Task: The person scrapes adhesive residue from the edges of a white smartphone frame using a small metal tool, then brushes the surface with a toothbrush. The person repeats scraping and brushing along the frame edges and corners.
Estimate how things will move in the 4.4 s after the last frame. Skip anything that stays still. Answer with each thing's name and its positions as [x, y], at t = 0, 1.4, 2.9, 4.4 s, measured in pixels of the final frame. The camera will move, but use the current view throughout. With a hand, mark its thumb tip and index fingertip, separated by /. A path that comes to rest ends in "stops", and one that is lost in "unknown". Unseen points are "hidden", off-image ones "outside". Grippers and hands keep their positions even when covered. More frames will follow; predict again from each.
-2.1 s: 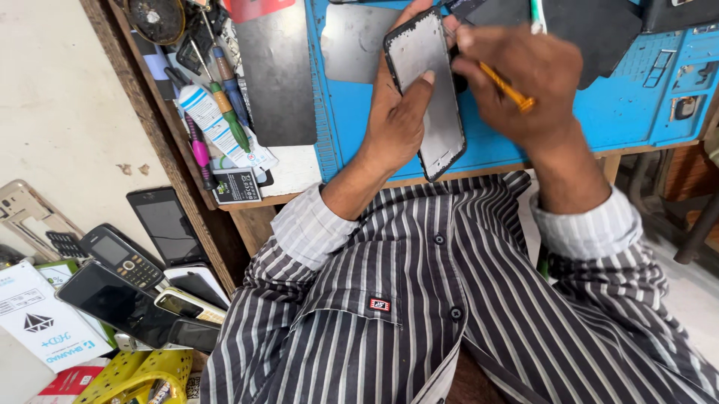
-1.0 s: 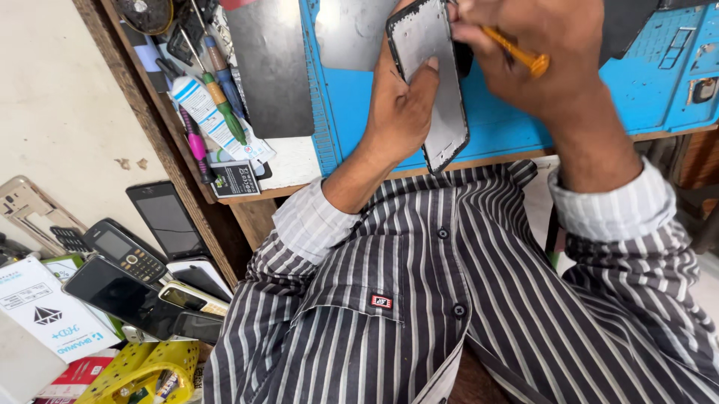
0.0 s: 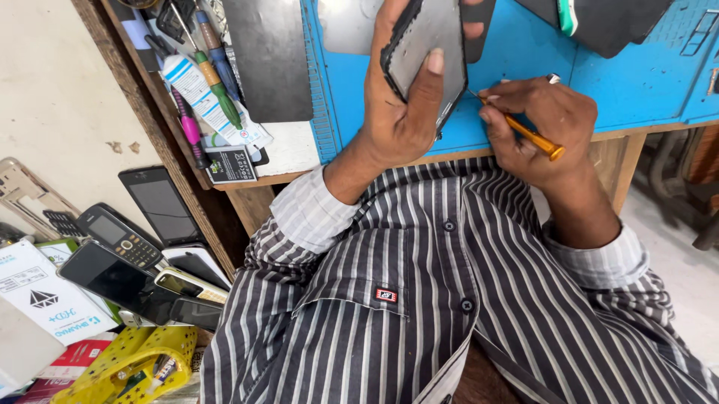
white smartphone frame with black edges: [427, 62] [409, 61] [422, 88] [420, 101]
orange metal screwdriver: [520, 128] [496, 165] [455, 210] [501, 75]
left hand: [431, 51]/outside [410, 54]/[406, 4] [381, 7]/outside [408, 21]/[474, 38]
right hand: [475, 98]/[495, 100] [466, 128]/[477, 133] [433, 186]/[441, 174] [478, 55]/[489, 29]

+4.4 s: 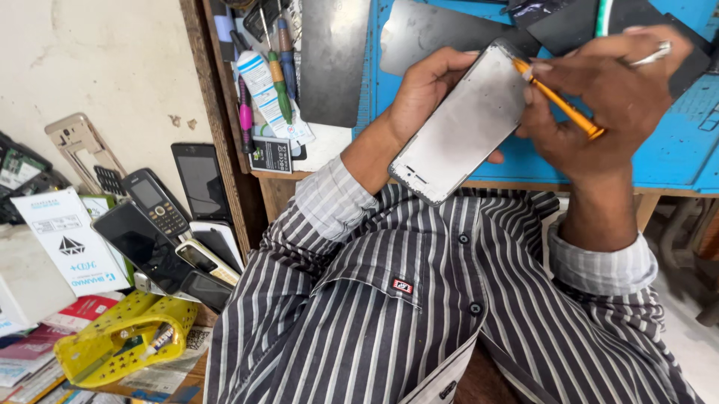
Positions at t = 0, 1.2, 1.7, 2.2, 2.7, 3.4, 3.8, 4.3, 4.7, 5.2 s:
white smartphone frame with black edges: [464, 121] [465, 83] [466, 84] [465, 80] [462, 83] [459, 75] [459, 75] [405, 44] [450, 55] [423, 20]
orange metal screwdriver: [555, 98] [698, 111] [691, 189] [688, 150] [690, 145] [716, 149] stops
green and white toothbrush: [603, 17] [603, 17] [603, 17] [603, 17] [603, 17] [639, 11] [540, 38] [519, 131] [534, 1] [502, 144]
left hand: [468, 52]/[521, 75] [416, 18]/outside [415, 27]/[500, 2] [408, 33]/outside [402, 31]/[485, 1] [459, 67]/outside [462, 74]/outside [400, 39]/outside [451, 63]/outside [410, 15]/outside
right hand: [527, 87]/[540, 67] [678, 106]/[683, 89] [666, 183]/[671, 160] [652, 151]/[683, 136] [645, 145]/[657, 135] [626, 34]/outside [552, 55]/[552, 29] [544, 148]/[521, 124] [557, 59]/[539, 25] [534, 147]/[516, 125]

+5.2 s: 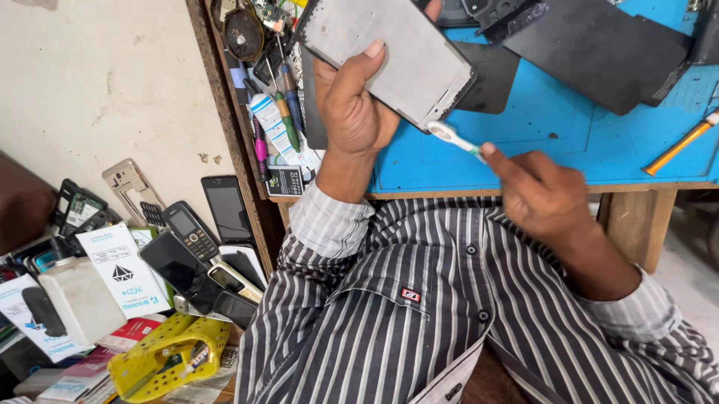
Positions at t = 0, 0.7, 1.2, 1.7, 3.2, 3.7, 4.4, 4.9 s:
white smartphone frame with black edges: [388, 53] [381, 51] [387, 60] [415, 62] [387, 74] [386, 82] [399, 74] [411, 71]
green and white toothbrush: [481, 154] [501, 166] [585, 88] [458, 102] [556, 178] [581, 85] [646, 42] [635, 42]
left hand: [377, 50]/[383, 10] [375, 51]/[371, 15] [381, 55]/[382, 18] [315, 42]/outside [289, 33]/outside [264, 52]/outside [272, 41]/outside [310, 26]/outside
right hand: [520, 156]/[497, 136] [520, 174]/[503, 152] [577, 139]/[594, 99] [489, 128]/[476, 96] [577, 197]/[561, 160] [601, 111]/[609, 75] [657, 95]/[668, 87] [654, 99]/[653, 92]

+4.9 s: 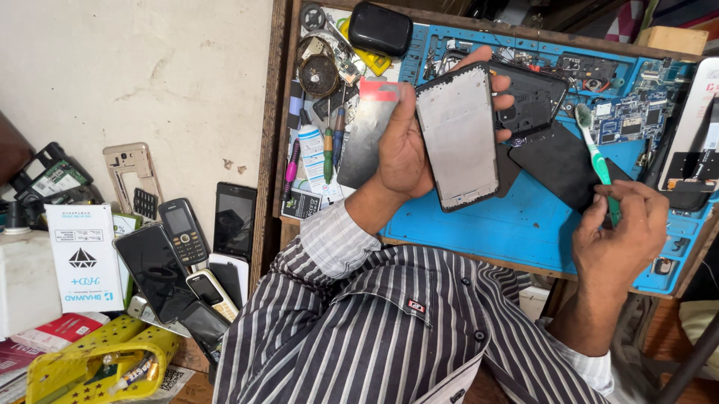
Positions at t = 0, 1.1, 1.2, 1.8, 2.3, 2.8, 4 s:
white smartphone frame with black edges: [458, 137] [464, 136] [465, 137] [463, 136] [465, 133] [462, 127] [514, 123]
green and white toothbrush: [599, 164] [589, 162] [588, 163] [598, 164] [600, 151] [597, 143] [603, 146]
left hand: [395, 83]/[477, 57] [409, 82]/[488, 80] [410, 81]/[480, 76] [412, 80]/[479, 73] [410, 81]/[480, 75] [391, 85]/[450, 61] [482, 119]/[482, 80]
right hand: [605, 207]/[605, 202] [601, 196]/[605, 188] [601, 198]/[604, 188] [611, 200]/[612, 189] [613, 189]/[619, 180] [578, 178]/[597, 171] [551, 193]/[537, 171]

